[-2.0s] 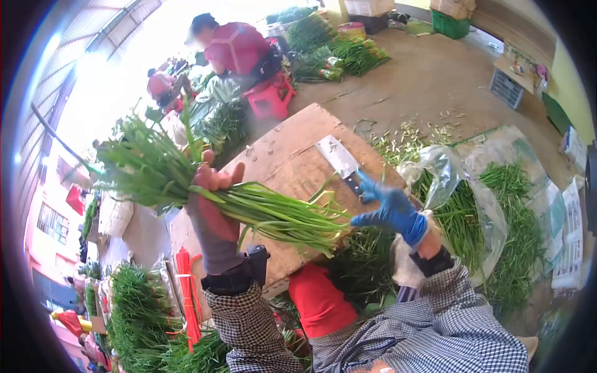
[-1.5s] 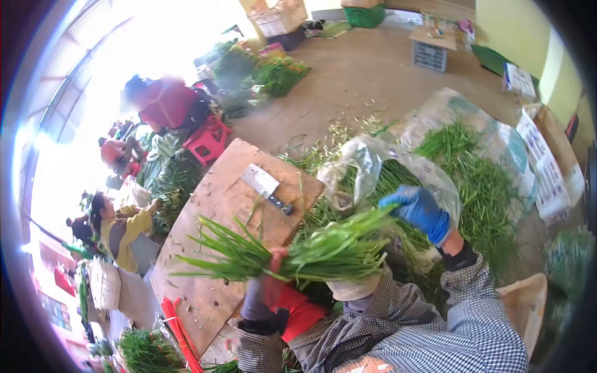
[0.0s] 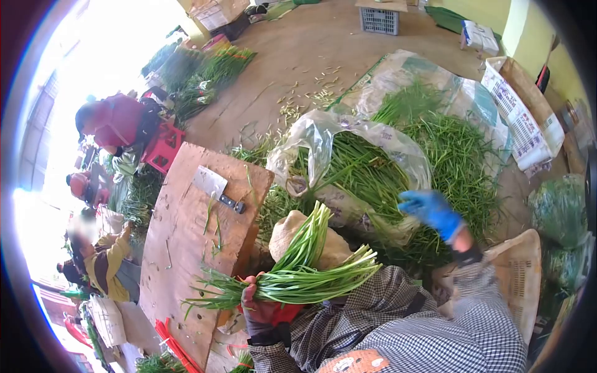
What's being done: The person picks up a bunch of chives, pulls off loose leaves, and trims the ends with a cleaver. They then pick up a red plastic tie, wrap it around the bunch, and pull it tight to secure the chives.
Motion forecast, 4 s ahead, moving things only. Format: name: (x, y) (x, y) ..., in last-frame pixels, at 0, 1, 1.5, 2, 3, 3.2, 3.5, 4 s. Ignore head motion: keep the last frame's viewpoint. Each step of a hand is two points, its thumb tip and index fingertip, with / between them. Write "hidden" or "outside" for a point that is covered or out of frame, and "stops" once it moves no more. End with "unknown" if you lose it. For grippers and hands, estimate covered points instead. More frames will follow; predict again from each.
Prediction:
bunch of green chives: (289, 280) (286, 282) (289, 287) (287, 287) (290, 290) (292, 289) (300, 289) (293, 274)
left hand: (255, 290)/(254, 280) (247, 290)/(245, 279) (260, 295)/(262, 284) (269, 300)/(266, 289) (270, 303)/(266, 288) (268, 302)/(269, 289) (267, 302)/(267, 291) (262, 298)/(256, 284)
right hand: (402, 211)/(402, 199) (317, 221)/(322, 205) (321, 227)/(332, 226) (327, 265)/(334, 265) (316, 225)/(328, 227) (318, 273)/(333, 275) (396, 216)/(391, 212) (362, 223)/(361, 224)

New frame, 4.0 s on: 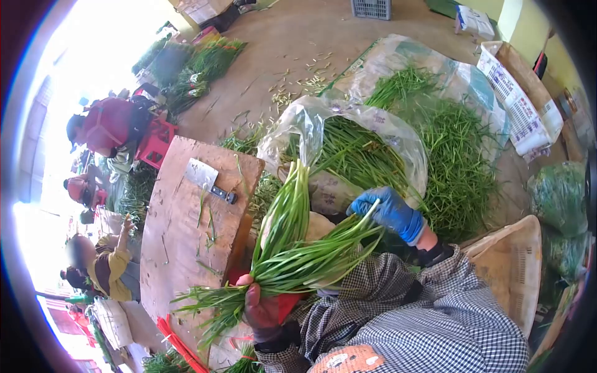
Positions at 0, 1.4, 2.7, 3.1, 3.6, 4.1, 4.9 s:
left hand: (255, 290)/(248, 276) (257, 291)/(250, 280) (261, 288)/(254, 275) (262, 286)/(257, 273) (261, 288)/(256, 274) (261, 289)/(255, 278) (264, 291)/(261, 277)
right hand: (355, 210)/(354, 210) (445, 197)/(446, 191) (365, 234)/(365, 232) (354, 227)/(350, 212) (367, 217)/(365, 208) (355, 233)/(349, 213) (360, 219)/(353, 209)

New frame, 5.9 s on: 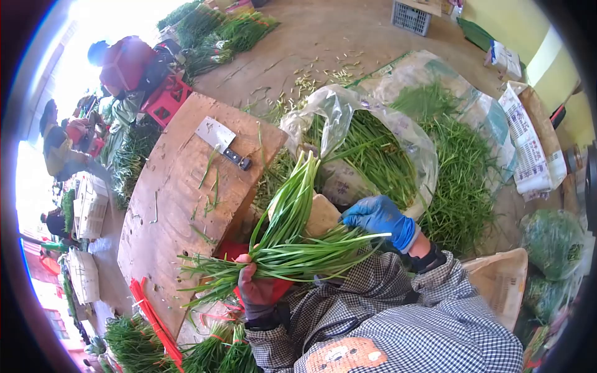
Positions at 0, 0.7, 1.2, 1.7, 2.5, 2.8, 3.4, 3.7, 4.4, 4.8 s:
bunch of green chives: (282, 254) (283, 254) (288, 251) (291, 249) stops
left hand: (252, 266)/(245, 255) (252, 270)/(253, 250) (257, 267)/(252, 255) (263, 268)/(264, 252) (265, 264)/(267, 247) stops
right hand: (348, 224)/(344, 219) (460, 177)/(460, 173) (359, 241)/(362, 231) (371, 221)/(373, 218) (389, 210)/(388, 207) (356, 221)/(363, 217) (466, 205)/(473, 195) (390, 226)/(390, 209) (408, 218)/(406, 196) (437, 198)/(434, 196)

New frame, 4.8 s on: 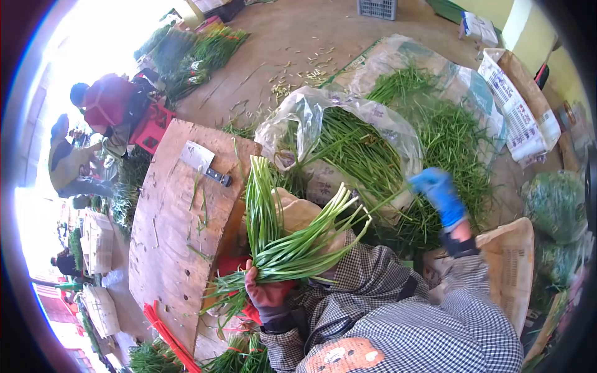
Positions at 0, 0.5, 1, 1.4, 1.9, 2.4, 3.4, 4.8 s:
bunch of green chives: (280, 252) (278, 254) (273, 258) (273, 257) (263, 263) (267, 280) (248, 143) (209, 239)
left hand: (255, 270)/(254, 255) (252, 272)/(249, 257) (245, 277)/(242, 261) (244, 278)/(240, 263) (234, 289)/(225, 278) (238, 302)/(232, 297) (152, 261)/(147, 224) (246, 282)/(255, 263)
right hand: (417, 183)/(413, 181) (330, 241)/(331, 224) (331, 238)/(337, 239) (467, 189)/(469, 186) (425, 180)/(428, 182) (350, 176)/(349, 167) (233, 158)/(234, 145) (235, 255)/(239, 251)

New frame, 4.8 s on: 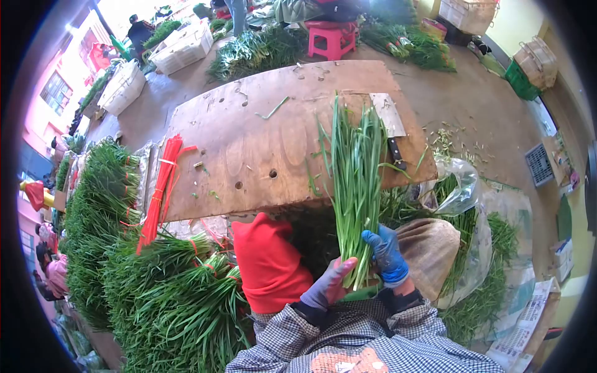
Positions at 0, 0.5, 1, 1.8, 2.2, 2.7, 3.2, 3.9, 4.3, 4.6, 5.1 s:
bunch of green chives: (356, 191) (351, 197) (306, 196) (303, 194) (303, 199) (304, 200) (306, 201) (305, 201) stops
left hand: (355, 262)/(367, 251) (363, 271)/(364, 268) (333, 253)/(334, 248) (328, 253)/(332, 247) (297, 239)/(327, 233) (299, 240)/(325, 233) (319, 244)/(334, 239) (318, 250)/(338, 238) (308, 241)/(334, 235) (302, 241)/(330, 234) (322, 247)/(333, 239)
right hand: (365, 230)/(360, 226) (368, 225)/(371, 217) (401, 215)/(403, 200) (340, 215)/(341, 219) (325, 270)/(340, 271) (318, 265)/(332, 264) (344, 257)/(344, 268) (326, 281)/(328, 282) (337, 279)/(347, 283) (328, 263)/(328, 269) (336, 260)/(341, 263)

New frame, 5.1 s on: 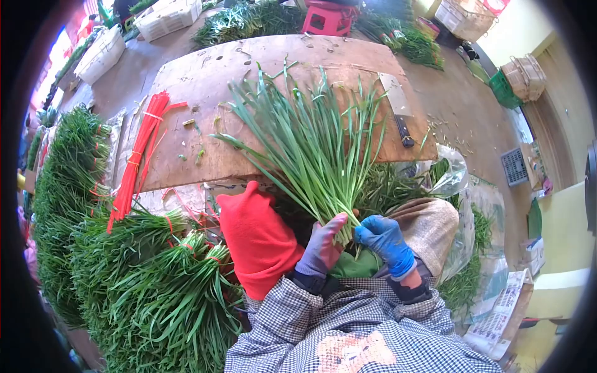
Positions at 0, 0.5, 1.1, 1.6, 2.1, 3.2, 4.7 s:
bunch of green chives: (317, 163) (315, 161) (315, 158) (313, 156) (313, 156) (325, 156) (383, 168)
left hand: (341, 216)/(348, 209) (340, 216)/(343, 205) (339, 214)/(342, 201) (336, 211)/(345, 201) (334, 210)/(347, 202) (343, 209)/(359, 199) (376, 239)/(361, 207)
right hand: (356, 230)/(360, 234) (363, 250)/(368, 250) (355, 242)/(362, 237) (370, 234)/(376, 234) (405, 227)/(406, 226) (339, 259)/(346, 260) (368, 220)/(369, 203)

